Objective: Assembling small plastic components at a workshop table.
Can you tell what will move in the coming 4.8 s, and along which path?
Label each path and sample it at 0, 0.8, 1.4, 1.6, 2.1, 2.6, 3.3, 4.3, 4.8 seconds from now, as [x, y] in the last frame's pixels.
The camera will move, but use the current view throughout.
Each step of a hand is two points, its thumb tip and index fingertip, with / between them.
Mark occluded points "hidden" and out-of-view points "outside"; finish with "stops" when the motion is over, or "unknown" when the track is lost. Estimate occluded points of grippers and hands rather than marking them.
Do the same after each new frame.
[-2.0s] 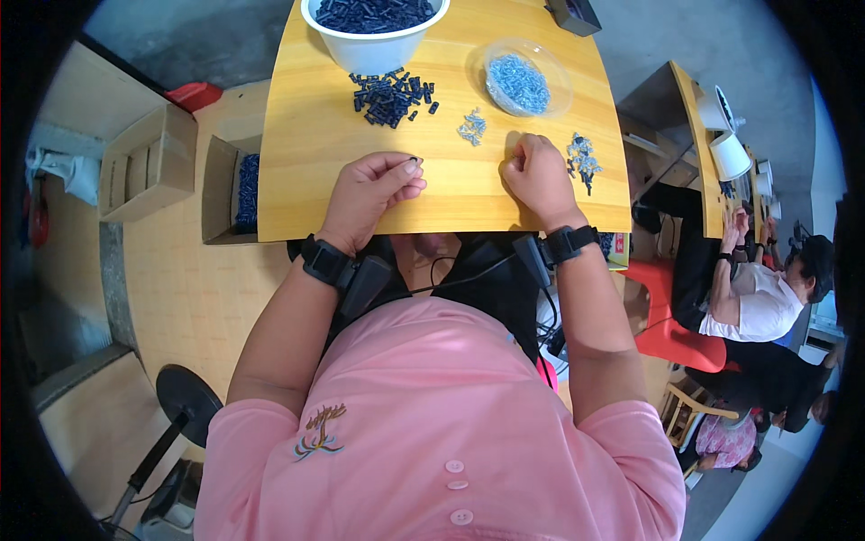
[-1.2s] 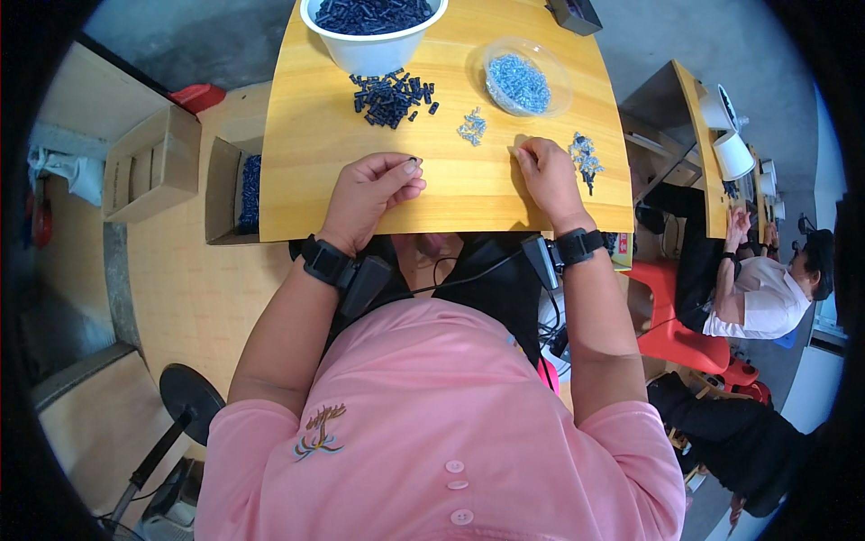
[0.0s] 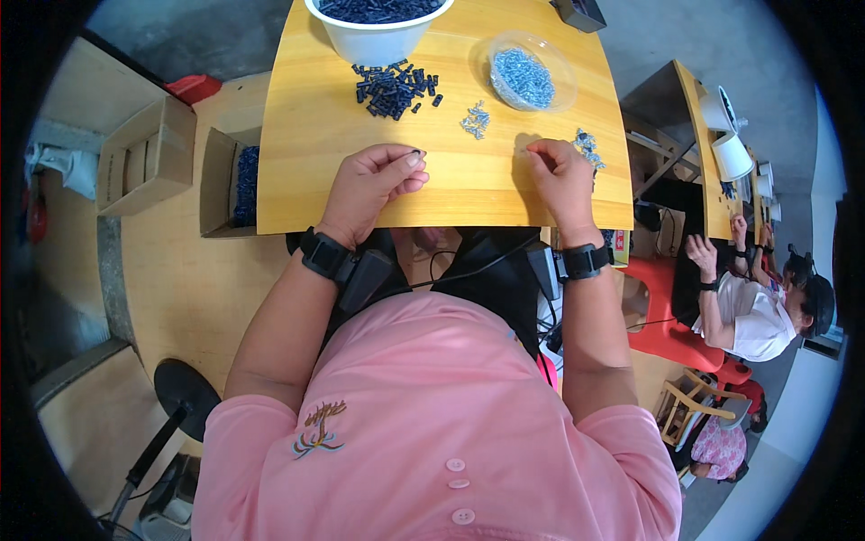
dark blue plastic sleeve: [418, 152] [419, 152] [439, 170] [443, 182] [450, 190] [449, 189] [450, 193] [453, 190] [441, 185]
small metal spring: hidden [486, 149] [473, 145] [459, 173] [453, 185] [452, 185] [454, 189] [457, 187] [432, 175]
right hand: [533, 154]/[534, 150] [498, 152]/[498, 149] [486, 164]/[484, 161] [471, 181]/[463, 168] [462, 183]/[456, 175] [456, 184]/[454, 178] [460, 186]/[460, 183] [462, 190]/[461, 186] [446, 206]/[446, 181]

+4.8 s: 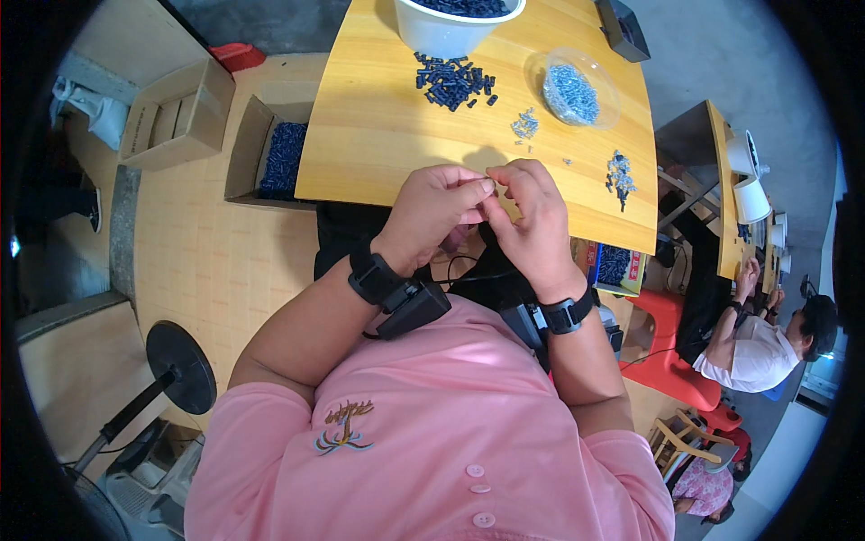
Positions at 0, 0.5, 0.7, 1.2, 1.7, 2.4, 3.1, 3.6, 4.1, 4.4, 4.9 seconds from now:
dark blue plastic sleeve: [489, 179] [460, 156] [449, 147] [442, 144] [453, 154] [469, 168] [494, 191] stops
small metal spring: [483, 167] [460, 154] [452, 149] [446, 146] [457, 155] [473, 169] hidden hidden hidden hidden hidden
dark blue plastic cap: [472, 103] [472, 103] [472, 103] [469, 104] [473, 115] [490, 170] [501, 191] [498, 190] [498, 191] [509, 186] [500, 192]
left hand: [488, 185]/[494, 191] [471, 170]/[478, 176] [446, 148]/[453, 152] [438, 146]/[445, 149] unknown
right hand: [493, 199]/[497, 175] [481, 187]/[482, 164] [499, 151]/[497, 140] [483, 110]/[481, 108] [485, 117]/[481, 115] [497, 158]/[494, 154] [505, 179]/[511, 178] [501, 180]/[510, 180] [504, 178]/[513, 179] [516, 172]/[526, 177] [506, 177]/[515, 185]

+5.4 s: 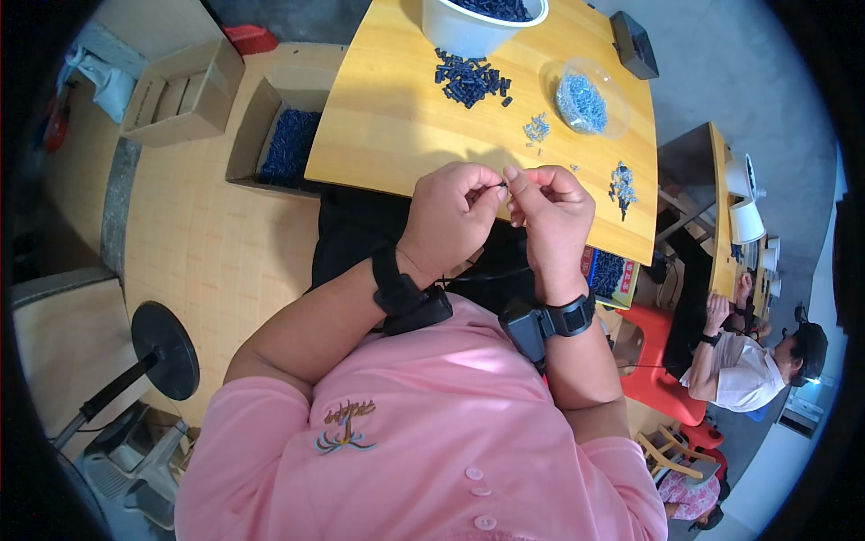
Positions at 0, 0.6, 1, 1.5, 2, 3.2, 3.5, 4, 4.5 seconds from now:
dark blue plastic sleeve: [501, 185] [503, 177] [497, 190] [471, 209] hidden hidden hidden hidden hidden
left hand: [495, 189]/[493, 187] [499, 183]/[503, 187] [496, 194]/[501, 202] [470, 213]/[478, 215] [469, 217]/[478, 219] [276, 156]/[281, 161] [250, 138]/[258, 133] [396, 113]/[402, 106] [456, 151]/[462, 152]
right hand: [511, 171]/[515, 181] [498, 204]/[513, 172] [494, 212]/[507, 190] [480, 225]/[488, 202] [478, 226]/[490, 211] [492, 234]/[498, 225] [489, 234]/[494, 228] [561, 186]/[564, 183] [582, 174]/[584, 169]

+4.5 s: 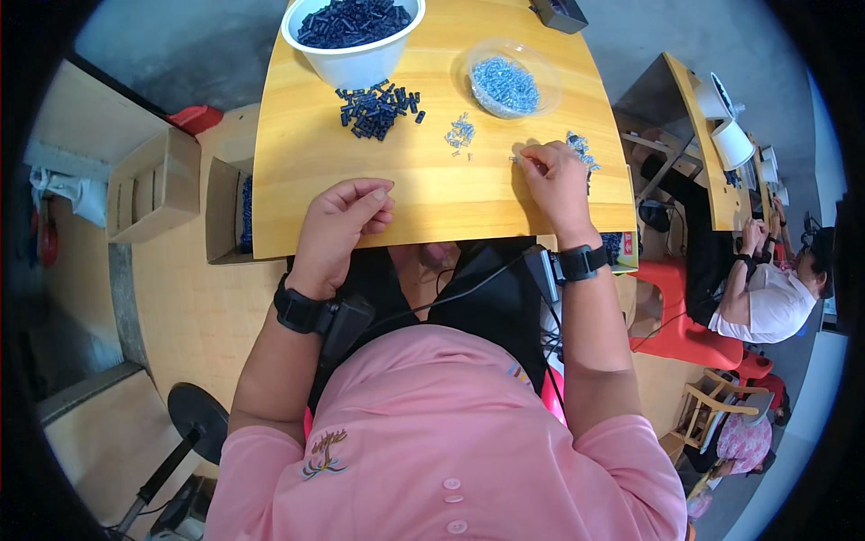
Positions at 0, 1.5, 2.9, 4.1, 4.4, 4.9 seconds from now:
tangled metal springs: [516, 158] [476, 210] [468, 234] [467, 230] [472, 223] [473, 222]
left hand: [379, 191]/[388, 186] [474, 218]/[477, 211] [457, 222]/[469, 228] [470, 230]/[471, 226] [467, 227]/[470, 221] [471, 228]/[472, 215]
right hand: [529, 161]/[530, 154] [486, 208]/[480, 201] [480, 227]/[481, 222] stops

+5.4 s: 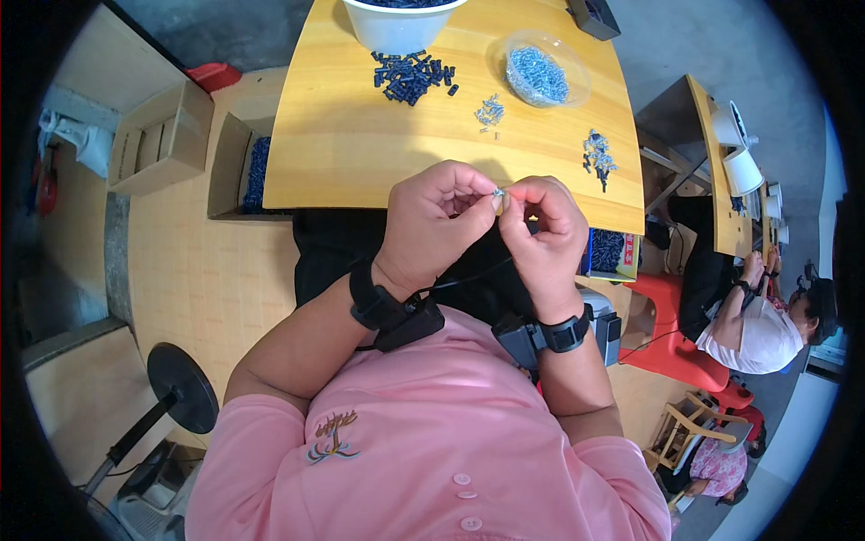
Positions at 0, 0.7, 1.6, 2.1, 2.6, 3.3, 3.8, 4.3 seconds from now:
left hand: [494, 203]/[493, 194] [483, 188]/[483, 184] [489, 194]/[493, 178] stops

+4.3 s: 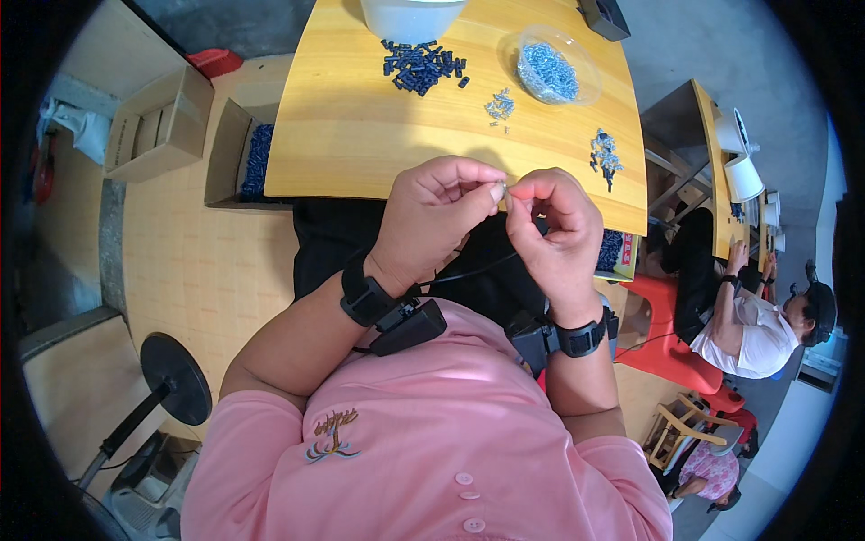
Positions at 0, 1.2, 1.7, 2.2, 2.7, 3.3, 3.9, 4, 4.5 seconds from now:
tangled metal springs: [506, 187] [508, 192] [510, 193] [516, 189] [537, 219] [539, 244] [532, 245] [530, 239] [519, 202]
left hand: [495, 192]/[502, 178] [498, 199]/[507, 183] [500, 204]/[509, 189] [504, 201]/[511, 187] [529, 222]/[536, 208] [531, 251]/[538, 232] [528, 250]/[527, 237] [529, 249]/[527, 234] [518, 211]/[513, 197]
right hand: [511, 202]/[519, 198] [516, 203]/[524, 201] [512, 207]/[523, 204] [519, 199]/[526, 197] [540, 233]/[547, 220] [544, 258]/[548, 238] [527, 251]/[539, 242] [524, 245]/[535, 236] [522, 215]/[526, 202]

